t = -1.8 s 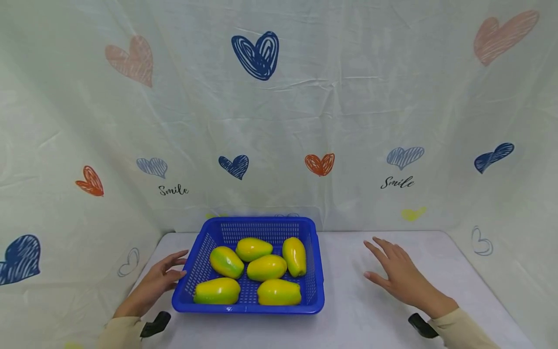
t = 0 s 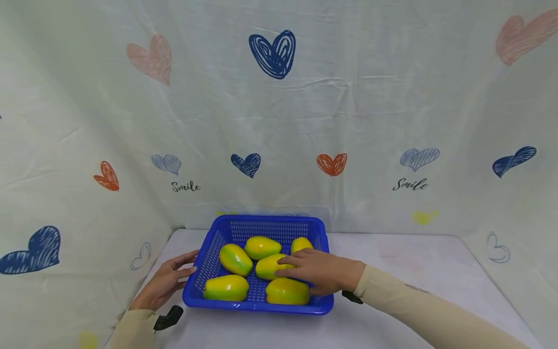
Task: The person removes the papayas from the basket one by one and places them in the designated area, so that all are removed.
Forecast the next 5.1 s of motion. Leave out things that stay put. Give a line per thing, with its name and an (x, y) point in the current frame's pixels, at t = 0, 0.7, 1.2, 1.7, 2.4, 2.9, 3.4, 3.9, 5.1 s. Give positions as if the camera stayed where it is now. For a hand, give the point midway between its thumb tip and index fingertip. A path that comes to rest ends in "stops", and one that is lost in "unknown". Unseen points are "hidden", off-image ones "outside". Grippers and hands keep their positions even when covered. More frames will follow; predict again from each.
yellow-green papaya: (287, 292) (287, 294) (288, 294) (292, 294) (294, 294) (293, 292) (293, 278) (309, 263) (362, 258)
right hand: (288, 288) (284, 298) (285, 300) (289, 299) (290, 300) (288, 297) (286, 284) (303, 271) (360, 262)

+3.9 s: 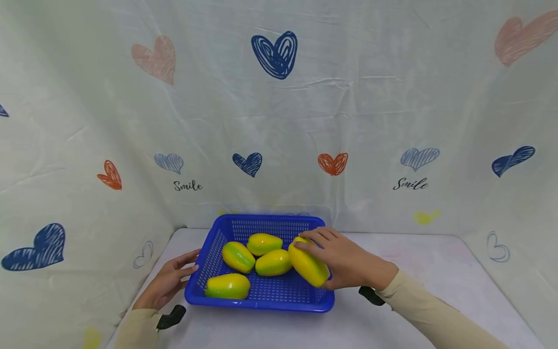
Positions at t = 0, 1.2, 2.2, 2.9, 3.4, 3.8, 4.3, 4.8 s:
yellow-green papaya: (310, 262) (363, 257) (366, 262) stops
right hand: (304, 269) (360, 261) (364, 265) stops

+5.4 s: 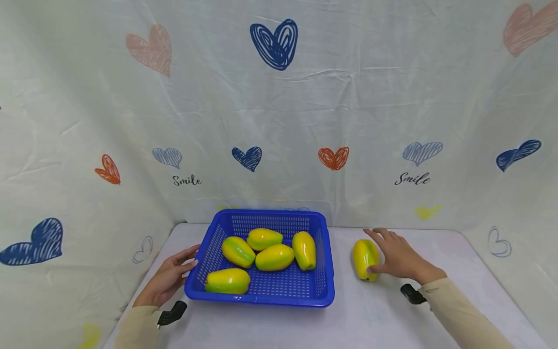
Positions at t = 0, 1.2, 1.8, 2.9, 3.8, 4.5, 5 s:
right hand: (364, 255) (327, 246) (308, 247) (287, 248) (294, 254) (293, 254) (295, 245)

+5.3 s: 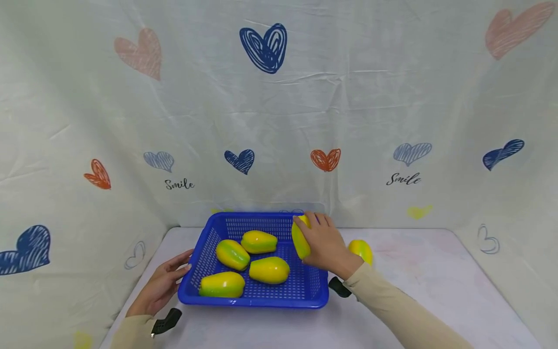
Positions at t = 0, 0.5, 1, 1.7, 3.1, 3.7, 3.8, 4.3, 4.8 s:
yellow-green papaya: (303, 237) (325, 232) (353, 233) (384, 246) (388, 260) stops
right hand: (295, 241) (319, 237) (348, 238) (381, 251) (385, 264) stops

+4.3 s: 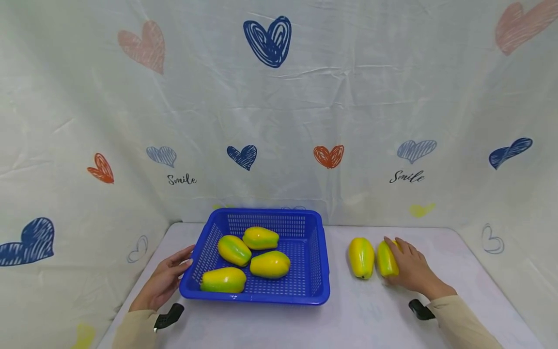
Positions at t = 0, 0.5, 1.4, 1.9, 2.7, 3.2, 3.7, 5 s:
right hand: (385, 263) (386, 262) (371, 251) (353, 250) (322, 248) (301, 250) (285, 254) (267, 269)

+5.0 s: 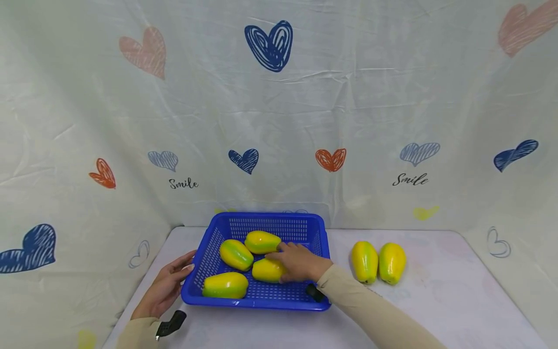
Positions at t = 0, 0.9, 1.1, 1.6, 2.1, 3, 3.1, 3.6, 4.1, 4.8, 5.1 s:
yellow-green papaya: (271, 270) (271, 270) (273, 271) (280, 277) (285, 274) (300, 260) (304, 258) (326, 254) (347, 255) (378, 257) (392, 260)
right hand: (269, 273) (269, 277) (268, 279) (274, 284) (278, 280) (293, 267) (297, 265) (319, 261) (341, 261) (374, 264) (387, 265)

